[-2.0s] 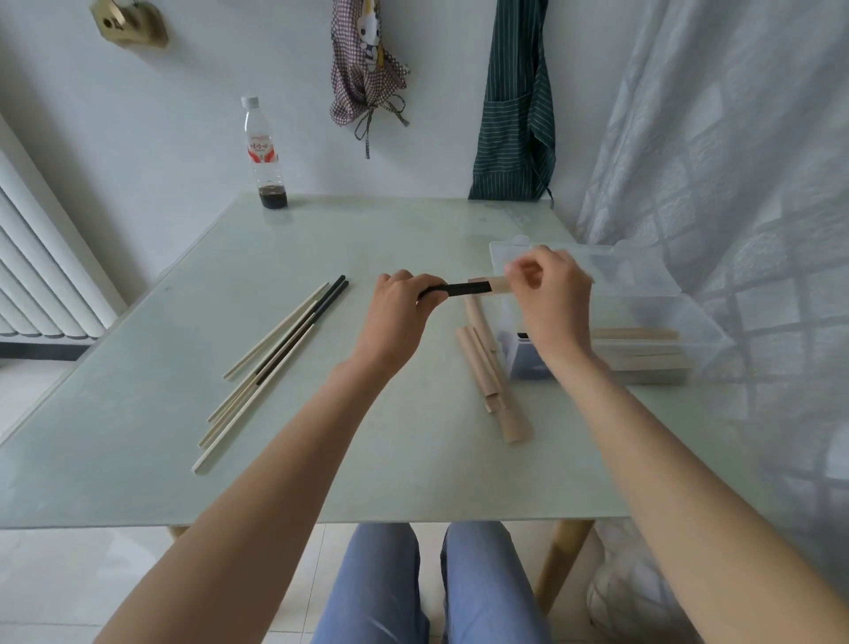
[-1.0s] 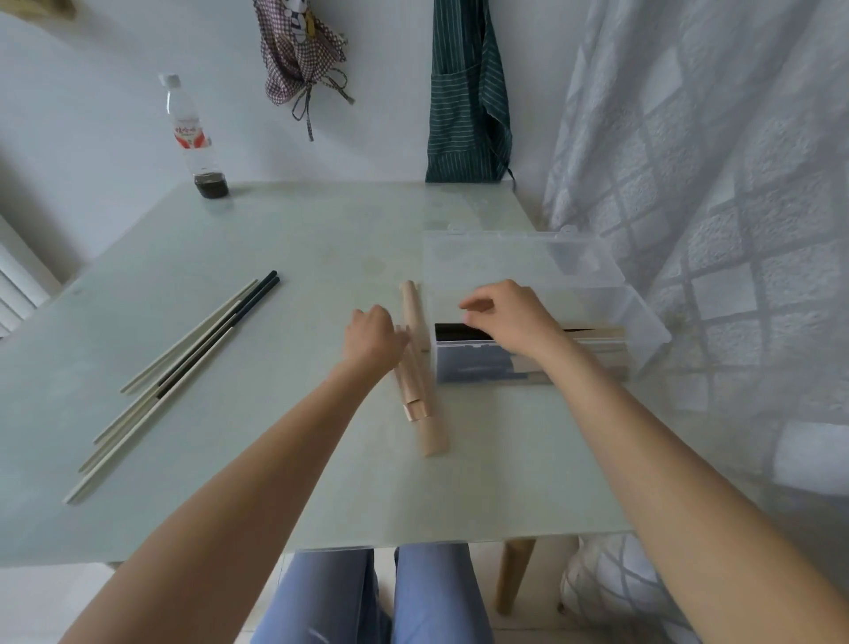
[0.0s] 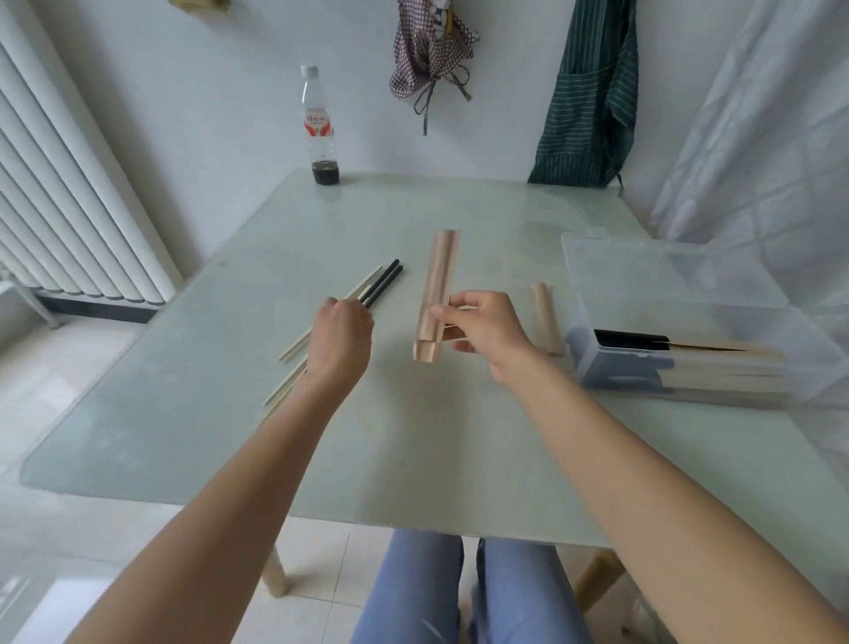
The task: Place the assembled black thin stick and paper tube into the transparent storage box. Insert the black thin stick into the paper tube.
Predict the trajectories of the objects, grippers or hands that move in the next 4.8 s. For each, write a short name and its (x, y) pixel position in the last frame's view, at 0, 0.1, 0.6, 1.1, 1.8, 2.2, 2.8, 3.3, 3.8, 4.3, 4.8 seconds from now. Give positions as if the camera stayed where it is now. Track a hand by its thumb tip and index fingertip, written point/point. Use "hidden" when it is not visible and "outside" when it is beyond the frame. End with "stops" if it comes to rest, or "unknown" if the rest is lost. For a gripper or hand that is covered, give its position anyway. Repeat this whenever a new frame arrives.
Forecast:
brown paper tube: (435, 295) (425, 291) (414, 287) (495, 296) (521, 289) (523, 287) (488, 289) (486, 292) (483, 295) (502, 298) (512, 306)
black thin stick: (356, 315) (356, 315) (348, 317) (338, 286) (386, 283) (420, 285) (441, 290) (447, 289) (446, 294) (464, 292) (468, 296)
black thin stick: (350, 312) (350, 312) (350, 312) (350, 312) (350, 312) (350, 312) (350, 312) (350, 312) (348, 310) (352, 277) (361, 289)
left hand: (355, 320)/(369, 325) (328, 335)/(337, 336) (341, 325)/(329, 333) (384, 292)/(393, 299) (397, 274)/(394, 277) (386, 271)/(391, 278) (385, 287)/(388, 302) (307, 338)/(325, 334) (321, 325)/(330, 323) (361, 298)/(364, 317) (408, 292)/(412, 294)
right hand: (431, 309)/(442, 308) (418, 305)/(429, 306) (410, 302)/(420, 303) (478, 302)/(482, 299) (486, 286)/(497, 286) (488, 280)/(496, 278) (454, 284)/(460, 285) (454, 284)/(460, 283) (453, 289)/(457, 289) (466, 290)/(472, 289) (481, 294)/(503, 291)

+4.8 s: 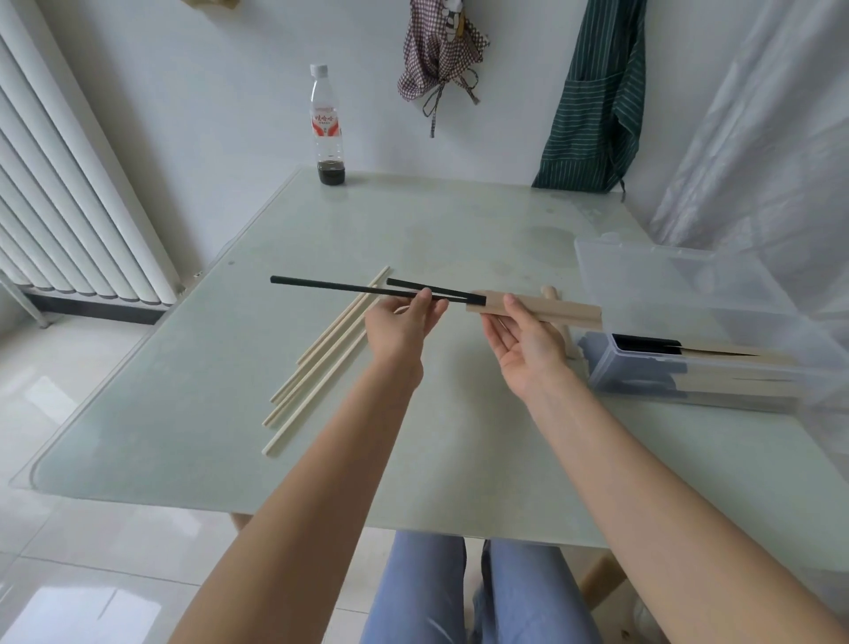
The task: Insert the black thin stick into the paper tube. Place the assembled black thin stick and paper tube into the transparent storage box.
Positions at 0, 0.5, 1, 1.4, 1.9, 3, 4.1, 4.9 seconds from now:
brown paper tube: (535, 309) (533, 298) (544, 293) (558, 290) (636, 278) (730, 347) stops
brown paper tube: hidden hidden hidden hidden (577, 410) (577, 410) (534, 342) (455, 351)
black thin stick: (488, 299) (484, 294) (495, 283) (505, 284) (580, 274) (682, 348) hidden hidden
black thin stick: (378, 291) (425, 295) (492, 287) (505, 290) (579, 280) (681, 352) hidden hidden
white thin stick: (320, 388) (320, 388) (320, 388) (320, 388) (320, 388) (320, 388) (320, 388) (360, 347)
left hand: (427, 294)/(432, 297) (428, 284)/(443, 295) (438, 274)/(461, 281) (417, 263)/(432, 271) (488, 255)/(507, 270) (628, 298)/(643, 288) (510, 346)/(524, 338) (353, 350)/(368, 337)
right hand: (502, 297)/(526, 294) (495, 289)/(500, 290) (507, 282)/(508, 281) (520, 280)/(526, 280) (598, 297)/(590, 276) (686, 308)/(668, 300) (537, 333)/(532, 321) (468, 328)/(463, 328)

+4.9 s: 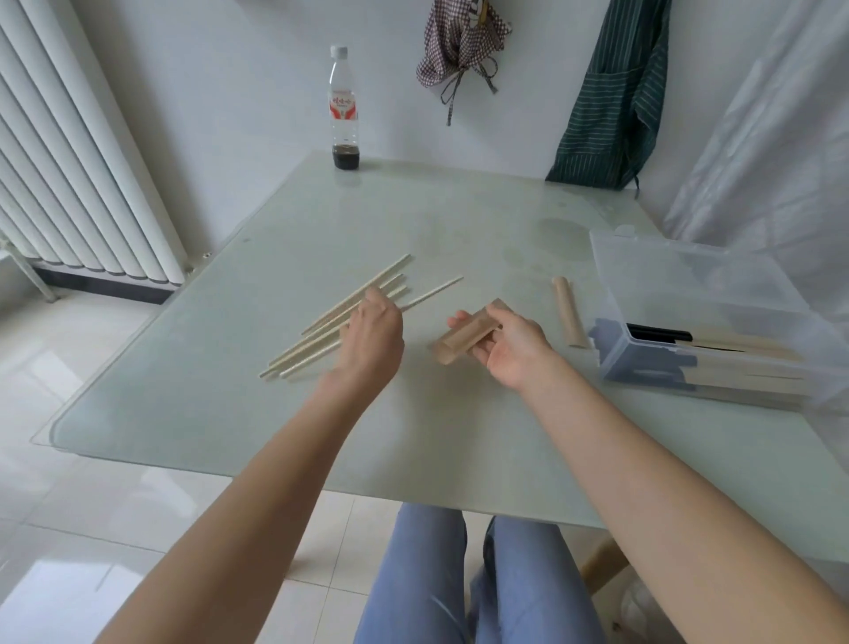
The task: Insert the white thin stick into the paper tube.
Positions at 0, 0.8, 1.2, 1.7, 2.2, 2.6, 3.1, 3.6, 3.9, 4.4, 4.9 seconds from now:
brown paper tube: (468, 333) (552, 294) (556, 296) (556, 288) (547, 294) (529, 289) (552, 290) (560, 293) (573, 282) (563, 294) (558, 297)
white thin stick: (375, 325) (406, 328) (411, 337) (425, 336) (462, 317) (477, 303) (507, 295) (516, 292) (530, 274) (518, 284) (515, 287)
white thin stick: (337, 332) (337, 332) (337, 332) (337, 332) (337, 332) (337, 332) (341, 325) (365, 325) (394, 322) (421, 254) (411, 293)
left hand: (368, 328)/(383, 316) (438, 318)/(450, 323) (449, 315)/(451, 323) (466, 305)/(466, 334) (470, 310)/(453, 316) (447, 309)/(436, 321) (359, 328)/(365, 319) (375, 323)/(388, 302) (396, 313)/(420, 296) (420, 252)/(426, 246) (436, 285)/(430, 278)
right hand: (482, 312)/(477, 311) (559, 290)/(543, 279) (563, 291)/(541, 280) (527, 289)/(518, 289) (517, 291)/(507, 290) (496, 288)/(485, 290) (514, 288)/(517, 284) (522, 290)/(526, 279) (524, 273)/(529, 272) (516, 282)/(540, 267) (516, 287)/(521, 282)

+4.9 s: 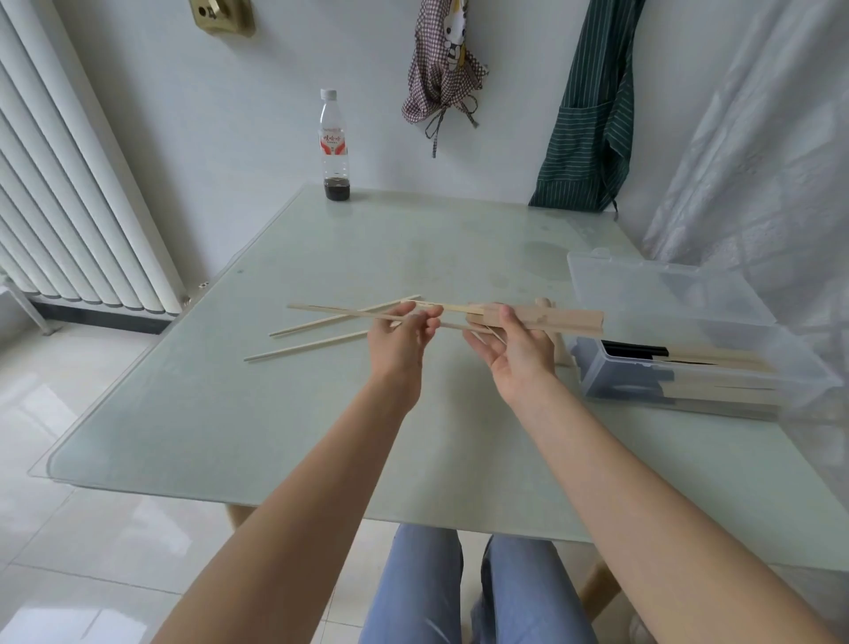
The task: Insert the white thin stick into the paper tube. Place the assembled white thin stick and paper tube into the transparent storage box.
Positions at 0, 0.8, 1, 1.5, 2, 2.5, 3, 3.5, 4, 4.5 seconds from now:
brown paper tube: (535, 319) (534, 312) (525, 308) (546, 312) (570, 310) (614, 313) (641, 314) (696, 305) (748, 352) (719, 357)
white thin stick: (494, 311) (490, 304) (483, 304) (504, 305) (524, 301) (568, 304) (594, 300) (654, 295) (708, 336) (678, 350)
white thin stick: (395, 319) (381, 300) (400, 309) (444, 305) (506, 307) (576, 313) (609, 310) (677, 303) (736, 342) (699, 353)
left hand: (420, 311)/(414, 304) (416, 298)/(420, 302) (432, 301)/(423, 302) (407, 295)/(419, 302) (464, 301)/(479, 299) (465, 291)/(473, 293) (488, 283)/(487, 277) (552, 283)/(559, 272) (641, 309)/(643, 307) (562, 342)/(546, 353)
right hand: (496, 310)/(500, 306) (498, 300)/(495, 301) (490, 300)/(487, 300) (511, 301)/(510, 301) (532, 298)/(528, 297) (576, 300)/(574, 301) (598, 298)/(596, 297) (658, 294)/(650, 294) (671, 323)/(665, 306) (636, 353)/(628, 337)

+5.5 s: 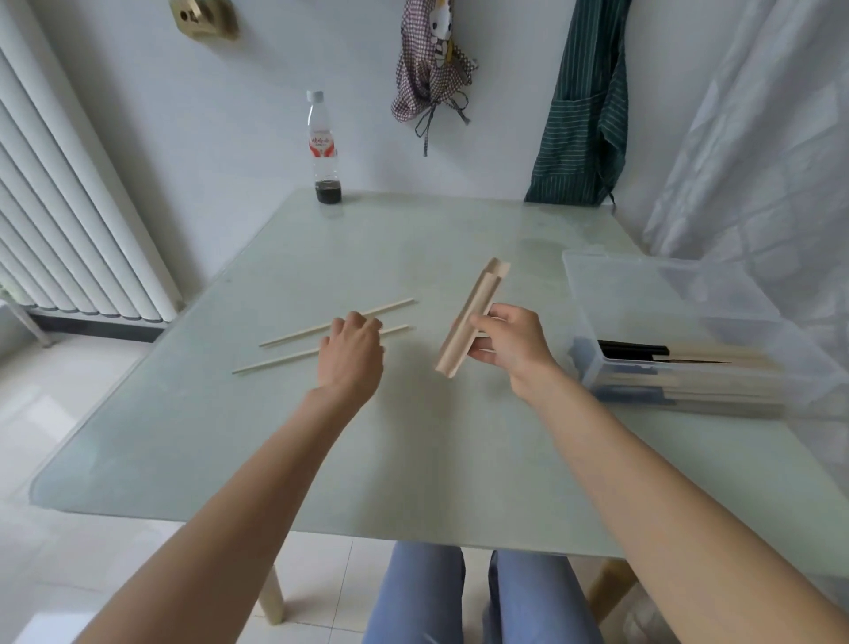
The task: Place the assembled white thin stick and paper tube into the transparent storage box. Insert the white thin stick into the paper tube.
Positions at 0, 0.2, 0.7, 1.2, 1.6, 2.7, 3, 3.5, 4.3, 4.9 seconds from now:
brown paper tube: (472, 319) (460, 323) (464, 333) (478, 349) (493, 357) (486, 361) (500, 356) (495, 355) (470, 352) (476, 344)
white thin stick: (325, 349) (326, 349) (338, 330) (342, 324) (352, 345) (359, 294) (345, 293) (351, 293) (421, 324) (442, 313)
left hand: (379, 339)/(376, 322) (369, 343)/(367, 333) (388, 306)/(390, 311) (401, 318)/(406, 323) (402, 307)/(407, 304) (397, 300)/(418, 307) (381, 294)/(407, 306) (386, 297)/(411, 308) (419, 307)/(423, 310) (346, 325)/(351, 306)
right hand: (474, 323)/(469, 322) (466, 329)/(459, 326) (467, 327)/(458, 323) (482, 337)/(463, 340) (482, 335)/(474, 337) (479, 337)/(471, 340) (493, 328)/(484, 329) (491, 334)/(475, 342) (460, 329)/(453, 343) (462, 320)/(453, 330)

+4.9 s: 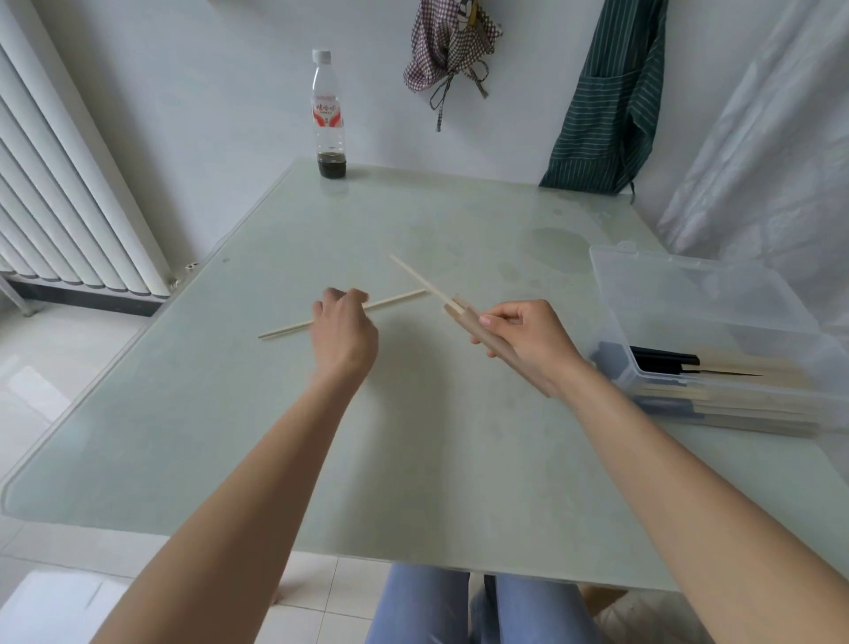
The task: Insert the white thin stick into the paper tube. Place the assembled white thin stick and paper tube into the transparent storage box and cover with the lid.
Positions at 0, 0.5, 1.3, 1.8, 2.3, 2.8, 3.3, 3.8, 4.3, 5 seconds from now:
brown paper tube: (500, 348) (497, 341) (539, 375) (550, 378) (557, 379) (562, 374) (554, 335) (684, 330) (764, 356) (744, 364)
white thin stick: (464, 312) (469, 304) (507, 339) (515, 345) (518, 352) (518, 348) (520, 316) (645, 320) (731, 352) (711, 368)
white thin stick: (344, 313) (358, 338) (406, 282) (436, 291) (456, 315) (479, 334) (518, 323) (646, 327) (731, 357) (710, 375)
transparent storage box lid: (702, 289) (702, 289) (702, 289) (702, 289) (702, 289) (702, 289) (702, 289) (702, 289) (702, 289) (718, 273)
left hand: (355, 317)/(360, 296) (347, 338)/(348, 329) (421, 287)/(434, 292) (447, 293)/(453, 294) (421, 274)/(415, 282) (394, 276)/(388, 269) (422, 263)/(421, 260) (548, 292)/(540, 283) (679, 332)/(660, 316) (672, 255)/(613, 240)
right hand: (483, 319)/(474, 330) (486, 319)/(480, 317) (522, 357)/(514, 351) (524, 358)/(519, 360) (530, 365)/(523, 367) (528, 358)/(528, 366) (521, 322)/(515, 332) (650, 325)/(630, 321) (752, 357)/(728, 335) (825, 283)/(839, 284)

